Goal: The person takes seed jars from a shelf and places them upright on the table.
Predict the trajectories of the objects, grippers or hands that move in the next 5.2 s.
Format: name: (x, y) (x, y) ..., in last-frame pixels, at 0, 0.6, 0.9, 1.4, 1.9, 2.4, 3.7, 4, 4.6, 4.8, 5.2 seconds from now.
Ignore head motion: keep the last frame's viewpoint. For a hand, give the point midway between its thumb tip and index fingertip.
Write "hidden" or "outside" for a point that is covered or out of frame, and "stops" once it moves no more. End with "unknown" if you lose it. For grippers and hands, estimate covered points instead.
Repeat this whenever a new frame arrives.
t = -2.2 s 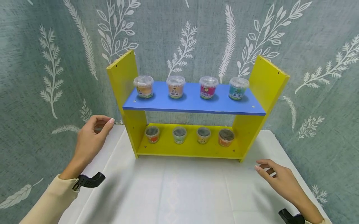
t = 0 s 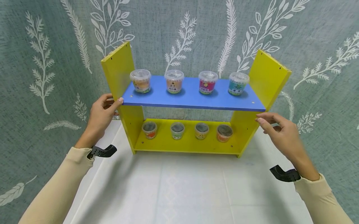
seed jar with teal label: (238, 84) (238, 84) (238, 84) (238, 84) (238, 84) (237, 84) (239, 85) (241, 85) (247, 92) (248, 94) (253, 101)
right hand: (252, 120) (247, 103) (244, 98) (241, 92) (237, 85) (237, 78) (236, 79) (238, 79) (244, 87) (246, 89) (250, 96)

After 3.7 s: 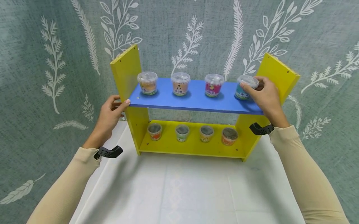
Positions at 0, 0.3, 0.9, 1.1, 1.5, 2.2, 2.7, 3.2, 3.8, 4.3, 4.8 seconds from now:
seed jar with teal label: (246, 88) (248, 88) (254, 95) (255, 98) (260, 104) (267, 115) (268, 124) (265, 134) (260, 146) (258, 154) (255, 162)
right hand: (242, 82) (245, 82) (251, 90) (252, 92) (257, 99) (264, 111) (265, 121) (261, 130) (256, 142) (254, 150) (251, 157)

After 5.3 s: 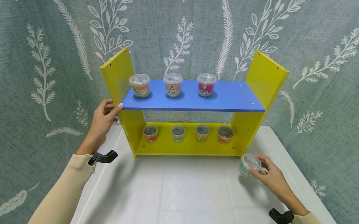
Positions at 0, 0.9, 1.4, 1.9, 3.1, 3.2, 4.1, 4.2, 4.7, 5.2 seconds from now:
seed jar with teal label: (249, 166) (249, 170) (252, 171) (253, 172) (254, 175) stops
right hand: (245, 160) (245, 164) (248, 165) (249, 166) (253, 166) (254, 165) (253, 148) (253, 146) (247, 135) (242, 124)

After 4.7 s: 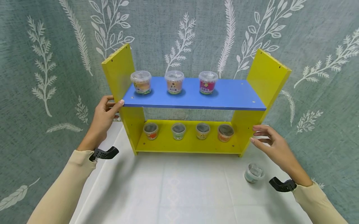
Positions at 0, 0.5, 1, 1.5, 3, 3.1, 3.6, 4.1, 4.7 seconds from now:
right hand: (248, 133) (243, 122) (237, 110) (231, 99) (214, 80) (213, 80) (209, 77) (205, 76) (204, 76)

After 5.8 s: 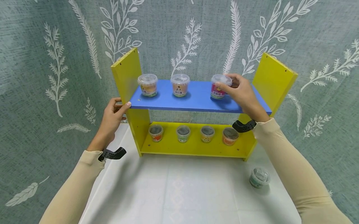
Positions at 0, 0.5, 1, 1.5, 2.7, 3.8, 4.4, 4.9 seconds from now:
seed jar with magenta label: (220, 87) (226, 90) (231, 94) (237, 97) (247, 106) (251, 127) (247, 141) (246, 153)
right hand: (216, 80) (221, 85) (227, 88) (234, 91) (244, 101) (248, 123) (244, 138) (243, 149)

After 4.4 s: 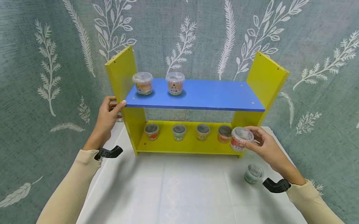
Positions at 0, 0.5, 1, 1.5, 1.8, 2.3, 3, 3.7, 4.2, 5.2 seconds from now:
seed jar with magenta label: (241, 139) (240, 150) (239, 157) (238, 161) (238, 162) (238, 165) (238, 169) stops
right hand: (238, 135) (238, 146) (236, 153) (234, 158) (234, 159) (234, 161) (234, 166) (232, 168) (232, 168) (237, 159)

